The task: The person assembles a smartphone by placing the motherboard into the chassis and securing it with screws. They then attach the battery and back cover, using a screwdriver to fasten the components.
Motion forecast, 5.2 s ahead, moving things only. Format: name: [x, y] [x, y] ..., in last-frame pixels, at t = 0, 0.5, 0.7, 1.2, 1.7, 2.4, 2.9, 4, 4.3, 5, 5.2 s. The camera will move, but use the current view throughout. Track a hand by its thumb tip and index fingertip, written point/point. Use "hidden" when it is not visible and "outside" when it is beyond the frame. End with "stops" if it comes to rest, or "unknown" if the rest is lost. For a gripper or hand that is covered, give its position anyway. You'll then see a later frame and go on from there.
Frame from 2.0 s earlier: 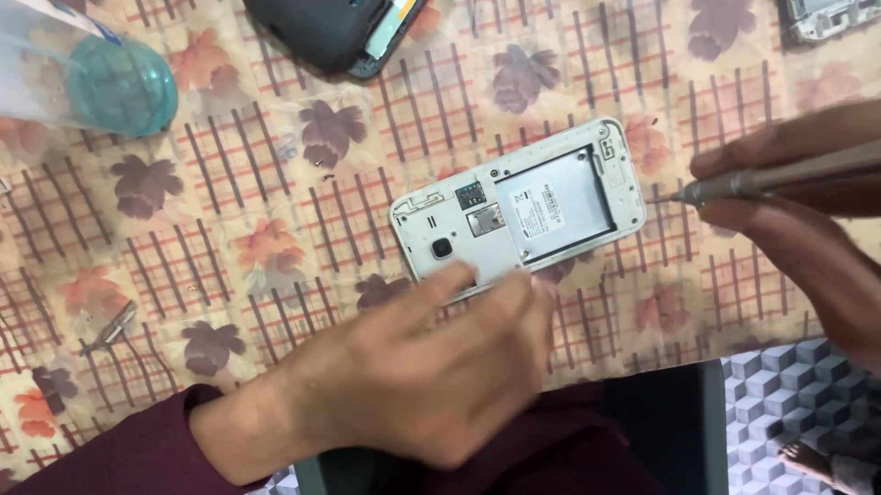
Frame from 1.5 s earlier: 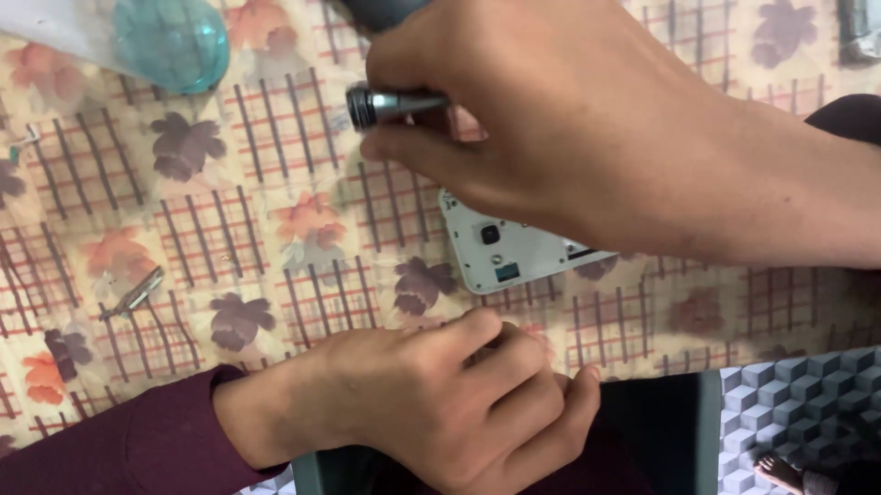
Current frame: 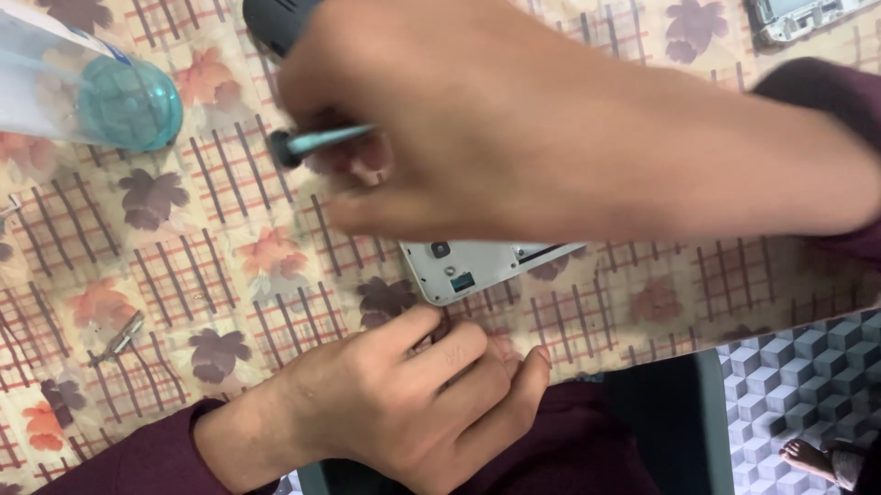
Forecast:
silver precision screwdriver: [351, 135] [456, 166] [441, 162] [446, 231] [384, 272] [405, 264] [402, 278] [416, 314] [437, 329] [428, 326] [425, 326]
left hand: [510, 374]/[528, 347] [506, 380]/[524, 351] [508, 387]/[524, 356] [502, 384]/[523, 357] [475, 391]/[511, 361] [490, 436]/[533, 419] [501, 453]/[536, 422] [523, 450]/[544, 400] [526, 441]/[547, 399] stops
right hand: [319, 177]/[339, 161] [442, 213]/[430, 181] [407, 201]/[392, 168] [472, 231]/[452, 214] [459, 250]/[472, 236] [475, 209]/[452, 217] [493, 222]/[468, 220] [469, 272]/[440, 253] [513, 314]/[499, 278] [525, 355]/[549, 315] [520, 371]/[547, 323]

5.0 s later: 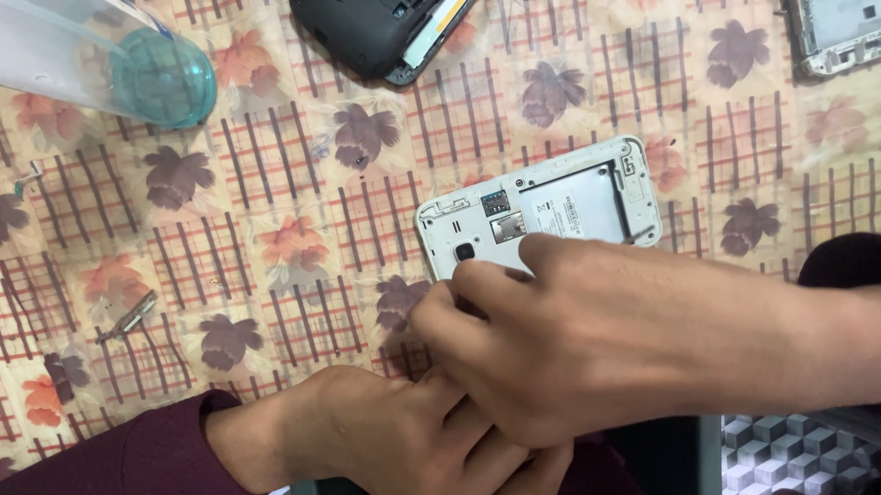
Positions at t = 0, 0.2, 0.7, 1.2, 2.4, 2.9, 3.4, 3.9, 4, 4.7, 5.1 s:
silver precision screwdriver: [434, 329] [432, 328] [426, 326] [457, 235] [343, 289] [339, 285] [344, 292] [346, 305] [353, 313] [425, 365] [451, 378]
left hand: [527, 449]/[557, 410] [531, 454]/[554, 407] [522, 463]/[551, 420] [534, 456]/[564, 421] [514, 427]/[559, 428] [529, 444]/[560, 427] [525, 418]/[546, 407] [531, 414]/[555, 404] [529, 413]/[555, 410] [522, 435]/[551, 433] [514, 440]/[543, 430]
right hand: [528, 365]/[556, 327] [522, 382]/[554, 335] [488, 326]/[474, 301] [502, 273]/[467, 250] [421, 341]/[391, 311] [430, 345]/[413, 289] [412, 360]/[354, 310] [466, 350]/[440, 328] [461, 353]/[438, 325] [261, 427]/[218, 373] [500, 383]/[464, 340]

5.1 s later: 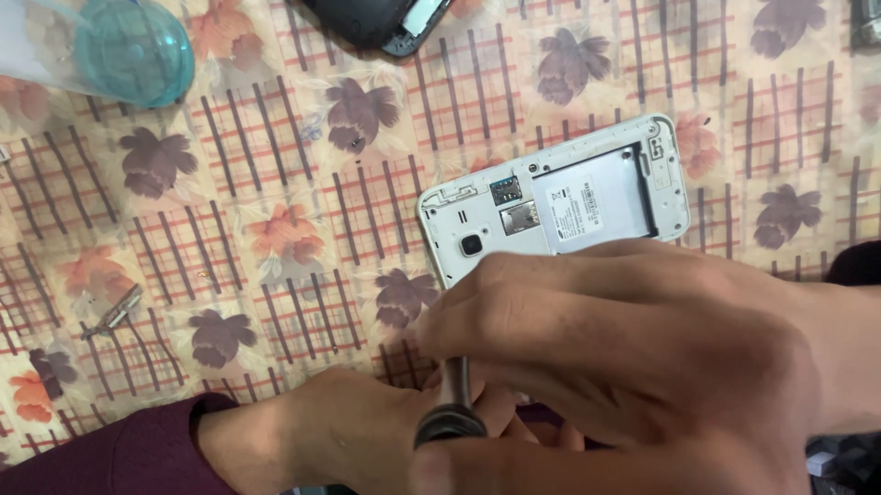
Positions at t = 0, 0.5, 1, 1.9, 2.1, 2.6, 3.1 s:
silver precision screwdriver: [454, 378] [429, 349] [402, 439] [405, 431] [388, 466] [430, 466] [382, 479]
left hand: [519, 429]/[549, 421] [530, 445]/[563, 438] [525, 440]/[553, 427] [531, 451]/[560, 432] [527, 452]/[560, 432] [531, 457]/[562, 431] [533, 462]/[564, 436]
right hand: [507, 385]/[468, 336] [476, 455]/[440, 389] [457, 485]/[423, 383] [659, 404]/[663, 422] [629, 402]/[645, 432] [603, 389]/[625, 435] [580, 409]/[578, 458]

